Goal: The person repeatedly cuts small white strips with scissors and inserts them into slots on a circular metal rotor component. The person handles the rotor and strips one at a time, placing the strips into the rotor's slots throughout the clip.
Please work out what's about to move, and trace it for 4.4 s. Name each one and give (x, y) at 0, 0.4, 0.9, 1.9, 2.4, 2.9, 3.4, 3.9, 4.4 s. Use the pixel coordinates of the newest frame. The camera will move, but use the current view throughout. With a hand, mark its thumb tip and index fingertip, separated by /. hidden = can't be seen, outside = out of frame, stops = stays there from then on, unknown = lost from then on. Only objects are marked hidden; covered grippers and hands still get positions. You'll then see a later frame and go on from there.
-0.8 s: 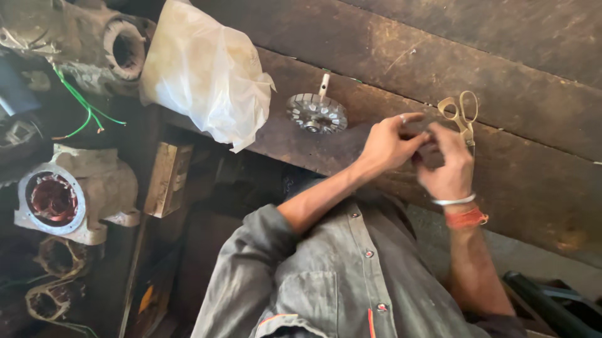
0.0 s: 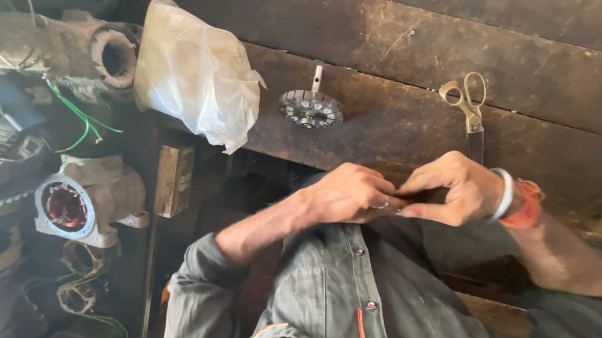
circular slotted metal rotor with shaft: (311, 108) (311, 108) (360, 116) (368, 113) (371, 116) (372, 115) (370, 114) (382, 150) (382, 151)
left hand: (386, 211)/(407, 205) (316, 105)/(309, 77) (359, 102)/(356, 93) (351, 99)/(364, 101) (351, 100)/(365, 103) (353, 101)/(366, 104) (354, 101)/(366, 103) (387, 164)/(386, 140) (377, 171)/(381, 152)
right hand: (413, 212)/(404, 198) (370, 137)/(372, 132) (369, 125)/(375, 118) (366, 119)/(370, 110) (370, 130)/(378, 118) (372, 128)/(378, 119) (368, 132)/(364, 118) (408, 152)/(407, 138) (403, 165)/(404, 153)

